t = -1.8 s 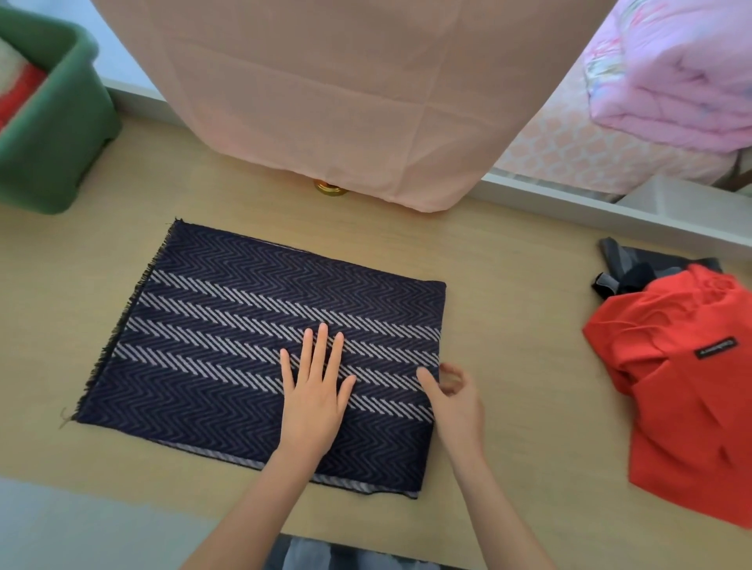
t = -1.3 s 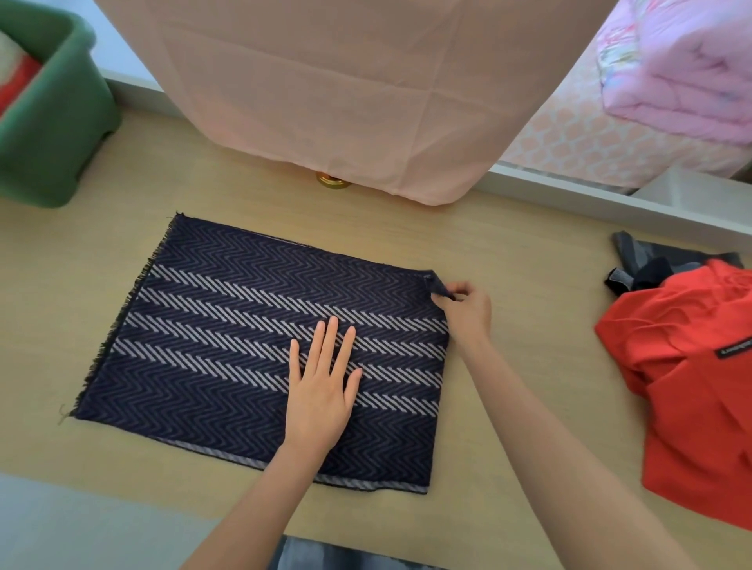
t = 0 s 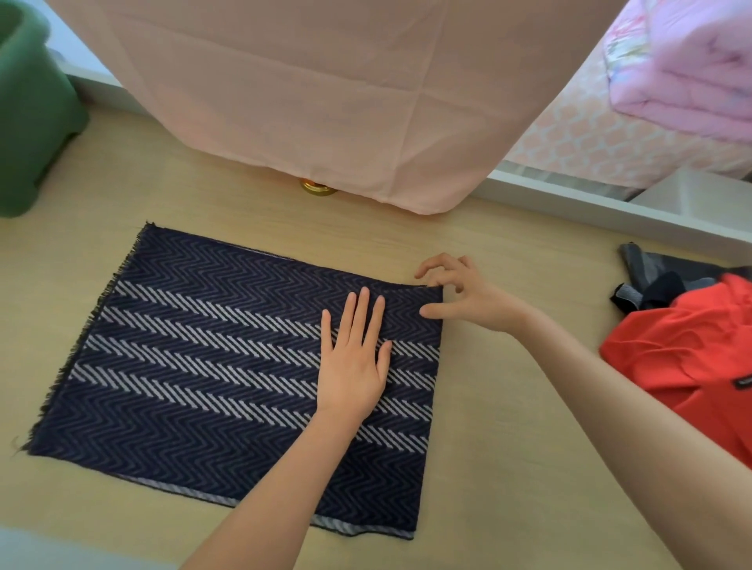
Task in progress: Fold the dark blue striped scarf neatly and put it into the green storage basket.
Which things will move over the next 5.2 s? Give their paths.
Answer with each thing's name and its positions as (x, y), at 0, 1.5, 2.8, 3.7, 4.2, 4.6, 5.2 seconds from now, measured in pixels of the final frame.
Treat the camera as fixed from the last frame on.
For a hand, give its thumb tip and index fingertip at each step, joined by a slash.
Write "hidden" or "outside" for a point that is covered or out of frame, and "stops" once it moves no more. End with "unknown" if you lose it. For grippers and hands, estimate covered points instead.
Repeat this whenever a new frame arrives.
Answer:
dark blue striped scarf: (249, 373) (264, 374) (249, 370) (243, 379) (249, 384) (249, 385) (236, 381)
left hand: (385, 339)/(374, 299) (383, 339)/(376, 299) (357, 512)/(371, 476) (368, 439)/(379, 394) (384, 428)/(390, 382) (388, 418)/(392, 379) (388, 406)/(391, 383)
right hand: (416, 313)/(420, 308) (424, 303)/(418, 306) (403, 496)/(404, 496) (399, 520)/(421, 496) (422, 525)/(441, 499) (411, 504)/(415, 507) (449, 445)/(444, 380)

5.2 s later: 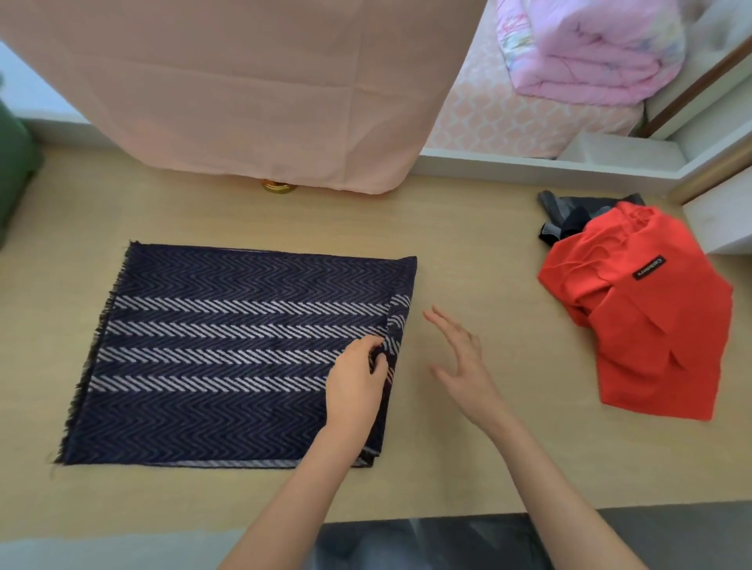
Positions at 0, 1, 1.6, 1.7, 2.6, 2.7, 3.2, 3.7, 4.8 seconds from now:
dark blue striped scarf: (244, 355) (166, 354) (161, 351) (144, 352) (225, 351) (230, 351) (230, 349) (230, 347) (208, 282)
left hand: (379, 349)/(377, 332) (81, 384)/(79, 372) (70, 401)/(56, 381) (89, 381)/(81, 354) (219, 305)/(196, 273) (214, 310)/(187, 280) (236, 456)/(243, 407) (191, 450)/(206, 431) (195, 298)/(181, 273)
right hand: (435, 369)/(420, 315) (140, 259)/(118, 234) (141, 267)/(128, 230) (141, 276)/(135, 232) (236, 294)/(237, 250) (238, 298)/(242, 257) (324, 428)/(287, 380) (332, 382)/(307, 379) (252, 269)/(262, 235)

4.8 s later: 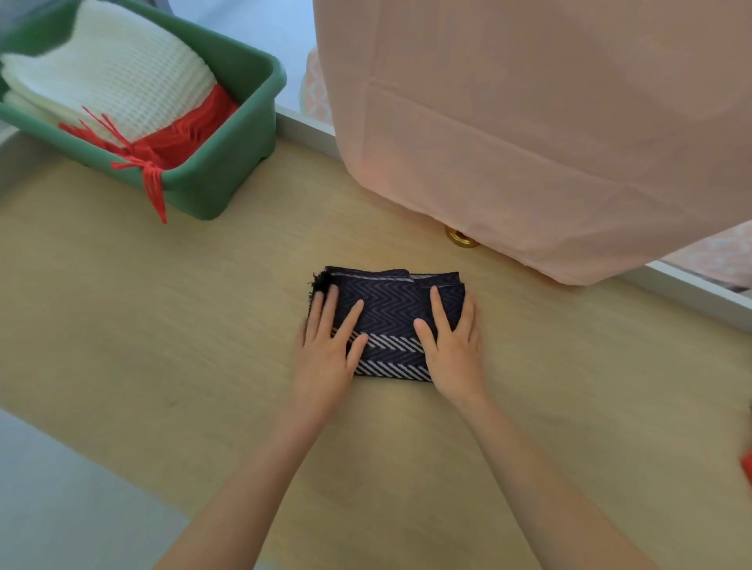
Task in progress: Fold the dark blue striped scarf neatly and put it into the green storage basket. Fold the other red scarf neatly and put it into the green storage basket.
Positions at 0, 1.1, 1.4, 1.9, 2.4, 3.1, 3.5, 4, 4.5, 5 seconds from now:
dark blue striped scarf: (389, 326) (171, 118) (162, 75) (200, 118) (186, 103) (178, 114) stops
red fringed scarf with black label: (747, 467) (747, 467) (747, 467) (747, 467) (747, 467) (747, 467) (747, 467) (747, 467) outside outside
left hand: (363, 330)/(355, 296) (105, 147)/(75, 110) (100, 90)/(72, 72) (161, 131)/(144, 109) (162, 109)/(150, 87) (488, 254)/(489, 241) (718, 450)/(694, 423) outside outside (698, 464)/(693, 450)
right hand: (420, 319)/(438, 286) (237, 20)/outside outside (220, 88)/(202, 56) (190, 105)/(197, 54) (582, 311)/(578, 282) outside outside outside outside

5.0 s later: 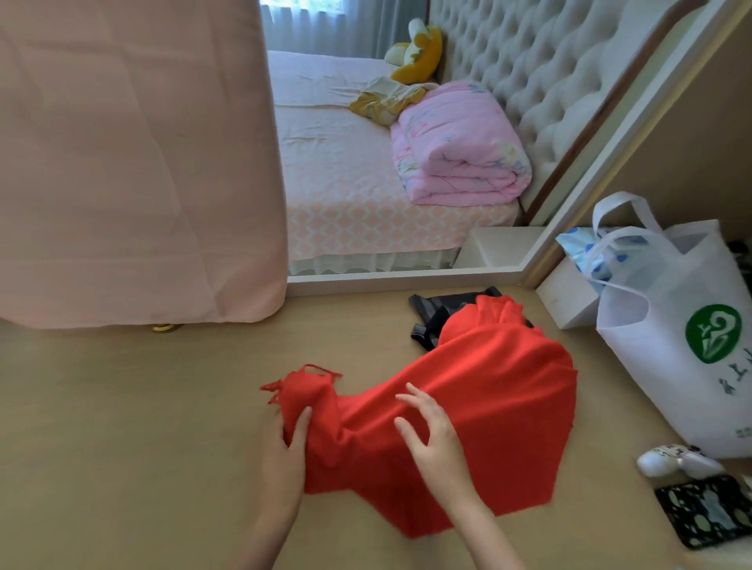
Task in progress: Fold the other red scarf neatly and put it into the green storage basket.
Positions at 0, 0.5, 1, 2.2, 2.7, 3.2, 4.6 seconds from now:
red fringed scarf with black label: (458, 417) (402, 431) (154, 493) outside outside outside outside
left hand: (308, 408)/(307, 400) (170, 452)/(166, 443) outside outside outside outside outside
right hand: (393, 420)/(390, 400) (246, 406)/(248, 411) (51, 391)/(32, 380) outside outside outside outside

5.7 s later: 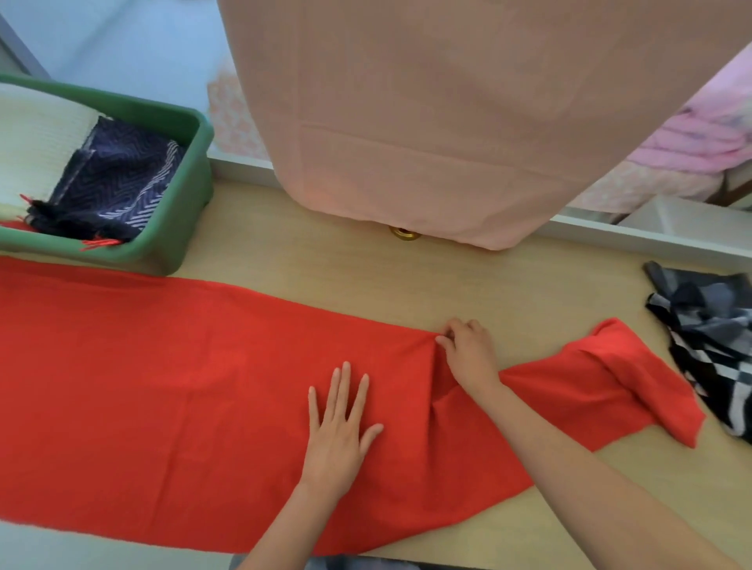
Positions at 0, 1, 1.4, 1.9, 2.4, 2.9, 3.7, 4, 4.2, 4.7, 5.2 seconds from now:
red fringed scarf with black label: (288, 417) (385, 391) (481, 402) (504, 425) (527, 434) (517, 424) (536, 404) (563, 417) (549, 422) (550, 424) (593, 435)
left hand: (376, 423)/(360, 383) (549, 401)/(548, 361) (594, 405)/(589, 399) (618, 423)/(602, 405) (622, 410)/(629, 414) (609, 423)/(619, 419) (657, 528)/(673, 490) (681, 502)/(677, 496) (671, 512)/(658, 509) (632, 527)/(625, 481) (737, 484)/(715, 442)
right hand: (441, 336)/(446, 334) (637, 385)/(647, 370) outside outside (724, 460)/(717, 473) (700, 424)/(706, 430) outside outside outside outside outside

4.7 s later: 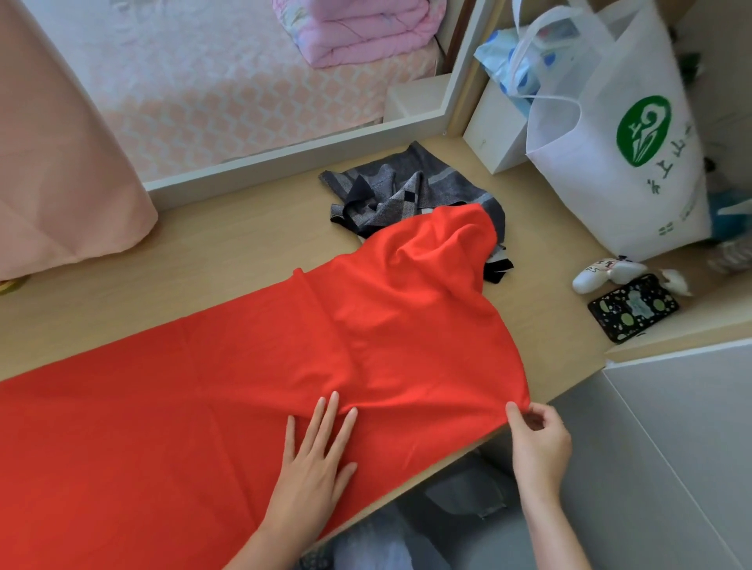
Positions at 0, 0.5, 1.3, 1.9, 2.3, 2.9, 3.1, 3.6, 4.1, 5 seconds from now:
red fringed scarf with black label: (241, 411) (269, 402) (241, 413) (172, 444) (152, 465) (139, 470) (140, 462) (127, 462) (127, 468) (39, 537)
left hand: (352, 460)/(348, 412) (400, 370)/(388, 335) (318, 347)/(319, 327) (281, 357)/(255, 350) (227, 367)/(234, 360) (272, 349)/(259, 313) (304, 353)/(306, 337) (263, 292)/(266, 289) (242, 329)/(245, 322) (173, 478)/(182, 474)
right hand: (509, 403)/(514, 407) (488, 330)/(494, 326) (406, 314)/(416, 308) (356, 392)/(360, 369) (355, 379)/(356, 376) (333, 355)/(333, 326) (318, 356)/(313, 350) (310, 341)/(316, 338) (325, 411)/(327, 366) (275, 354)/(235, 357)

